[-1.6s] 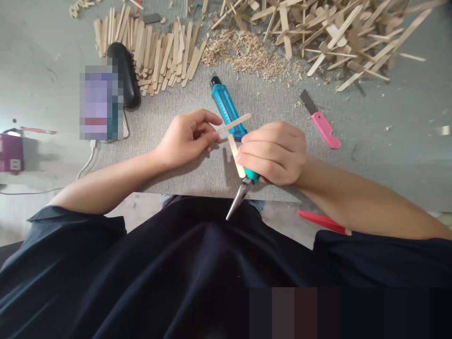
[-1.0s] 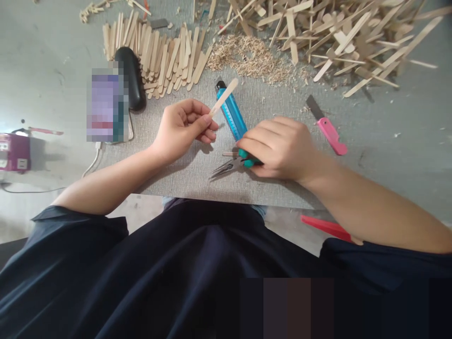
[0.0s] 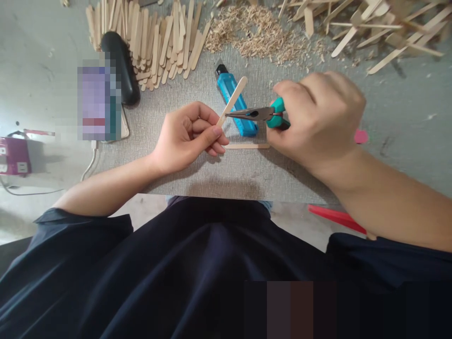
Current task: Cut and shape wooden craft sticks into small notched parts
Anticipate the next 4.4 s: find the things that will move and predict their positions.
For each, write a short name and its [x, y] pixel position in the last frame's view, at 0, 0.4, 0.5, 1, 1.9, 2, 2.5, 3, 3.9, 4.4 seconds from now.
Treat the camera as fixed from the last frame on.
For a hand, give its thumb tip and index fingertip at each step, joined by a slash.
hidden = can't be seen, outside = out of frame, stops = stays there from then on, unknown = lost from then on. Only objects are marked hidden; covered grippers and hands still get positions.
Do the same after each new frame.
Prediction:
wooden craft stick: [231, 104] [219, 88] [221, 87] [222, 96] [210, 133] [209, 131] [198, 115] [207, 132] [172, 85] [208, 132]
teal-handled needle-nose pliers: [271, 114] [256, 137] [267, 121] [266, 116] [255, 134] [255, 132] [265, 124] [263, 135] [259, 152] [256, 131]
left hand: [228, 129]/[212, 129] [221, 107]/[207, 113] [221, 105]/[207, 112] [227, 120]/[209, 126] [225, 103]/[193, 133] [219, 104]/[190, 131] [199, 74]/[171, 112] [218, 99]/[188, 135] [164, 38]/[146, 90] [219, 93]/[189, 132]
right hand: [267, 117]/[272, 106] [259, 138]/[260, 134] [263, 128]/[267, 123] [263, 123]/[268, 111] [262, 135]/[266, 131] [263, 134]/[265, 131] [267, 126]/[268, 116] unknown

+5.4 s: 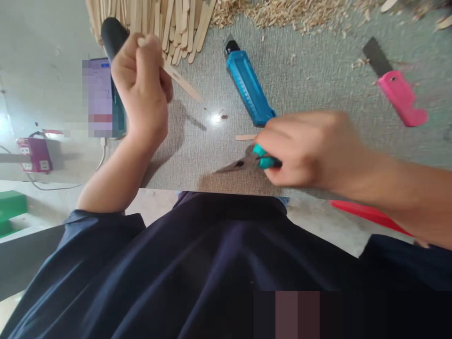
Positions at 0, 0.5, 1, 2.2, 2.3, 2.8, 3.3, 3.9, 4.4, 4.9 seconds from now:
wooden craft stick: [172, 73] [218, 122] [219, 125] [236, 119] [236, 124] [231, 140] [229, 150] [229, 150] [230, 147] [226, 140]
teal-handled needle-nose pliers: [256, 158] [272, 119] [273, 121] [288, 100] [289, 100] [275, 126] [276, 130] [281, 144] [280, 128] hidden
left hand: [160, 39]/[154, 80] [209, 88]/[198, 122] [231, 81]/[201, 129] [221, 121]/[222, 108] [224, 127]/[220, 114] [231, 121]/[223, 128] [238, 135]/[226, 140] [220, 139]/[205, 140] [216, 136]/[196, 134] [204, 131]/[201, 131]
right hand: [268, 150]/[266, 147] [266, 117]/[277, 113] [276, 117]/[278, 116] [285, 115]/[285, 107] [285, 114]/[283, 106] [276, 131]/[270, 124] [275, 129]/[274, 119] [280, 143]/[286, 130] [275, 132]/[281, 121] unknown

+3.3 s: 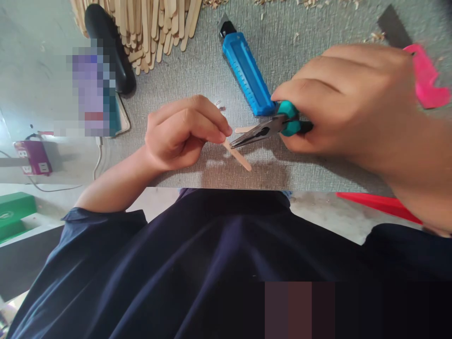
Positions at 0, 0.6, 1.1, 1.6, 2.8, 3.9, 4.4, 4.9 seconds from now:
wooden craft stick: [227, 146] [228, 145] [229, 142] [225, 134] [234, 96] [228, 87] [231, 91] [230, 83]
teal-handled needle-nose pliers: [279, 121] [284, 136] [283, 118] hidden [292, 89] [282, 93] [287, 93] [287, 98]
left hand: [236, 129]/[224, 134] [217, 135]/[202, 136] [213, 131]/[194, 130] [201, 126]/[199, 126] [230, 100]/[218, 102] [223, 102]/[220, 107] [224, 105]/[222, 114] [224, 88]/[211, 101]
right hand: [278, 120]/[276, 109] [283, 135]/[290, 120] [278, 124]/[284, 111] unknown

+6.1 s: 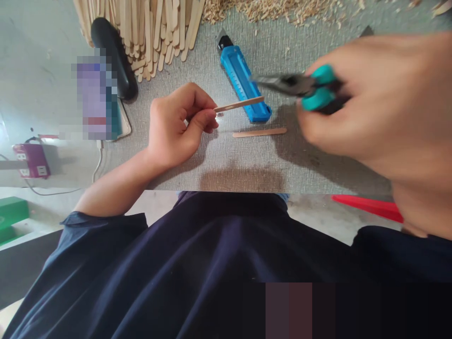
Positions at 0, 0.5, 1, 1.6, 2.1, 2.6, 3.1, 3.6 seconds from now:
wooden craft stick: [230, 106] [229, 94] [228, 100] [232, 86] [230, 98] [235, 88] [233, 137] [230, 139]
teal-handled needle-nose pliers: [309, 87] [281, 97] [275, 105] [284, 92] [278, 108] [282, 104] [287, 117] [287, 122]
left hand: [227, 104]/[211, 118] [232, 93]/[211, 111] [230, 104]/[216, 117] [220, 113]/[211, 135] [225, 113]/[200, 134] [221, 108]/[215, 126] [222, 134]/[220, 127] [223, 133]/[219, 128]
right hand: [300, 112]/[305, 103] [283, 116]/[289, 104] [280, 122]/[290, 110] [283, 115]/[303, 103] [278, 125]/[296, 116] [280, 120]/[292, 114] [290, 122]/[292, 115] [306, 114]/[300, 117]

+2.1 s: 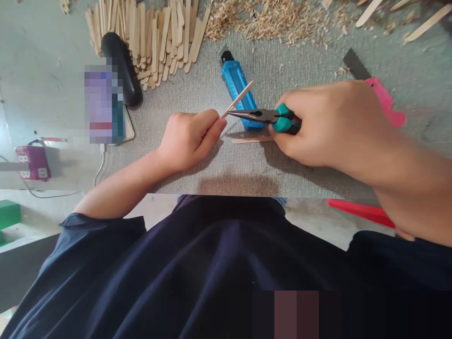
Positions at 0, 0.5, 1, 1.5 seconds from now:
wooden craft stick: [231, 106] [235, 98] [234, 143] [230, 144]
teal-handled needle-nose pliers: [275, 117] [279, 113] [283, 125] [284, 129]
left hand: [226, 120]/[202, 139] [222, 115]/[216, 132] [223, 139]/[221, 133] [224, 138]/[220, 134]
right hand: [275, 132]/[292, 125] [277, 128]/[288, 123] [286, 130]/[289, 123] [301, 123]/[296, 126]

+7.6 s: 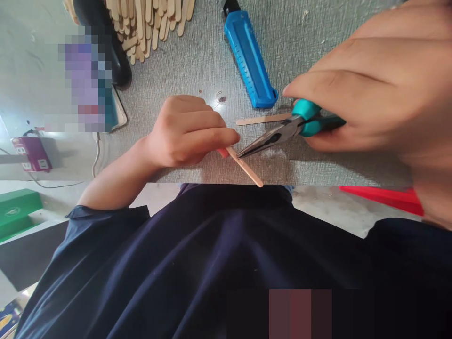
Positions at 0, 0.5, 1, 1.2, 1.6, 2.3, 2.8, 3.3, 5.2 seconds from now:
wooden craft stick: [237, 158] [237, 155] [235, 146] [236, 146] [220, 80] [187, 55] [179, 68] stops
wooden craft stick: [266, 120] [266, 120] [266, 120] [266, 120] [266, 120] [266, 120] [256, 146] [219, 138] [228, 113]
teal-handled needle-nose pliers: hidden hidden hidden [291, 107] [326, 50] [315, 32] [313, 38] [343, 14] [343, 14]
blue utility knife: [249, 56] [249, 56] [249, 56] [249, 56] [249, 56] [249, 56] [249, 56] [263, 46] hidden
left hand: [219, 149]/[231, 140] [221, 150]/[230, 142] [221, 145]/[218, 132] [215, 150]/[216, 132] [206, 83]/[195, 104] [208, 91]/[203, 93] [241, 133]/[235, 136] [200, 121]/[201, 128] [232, 179]/[234, 124]

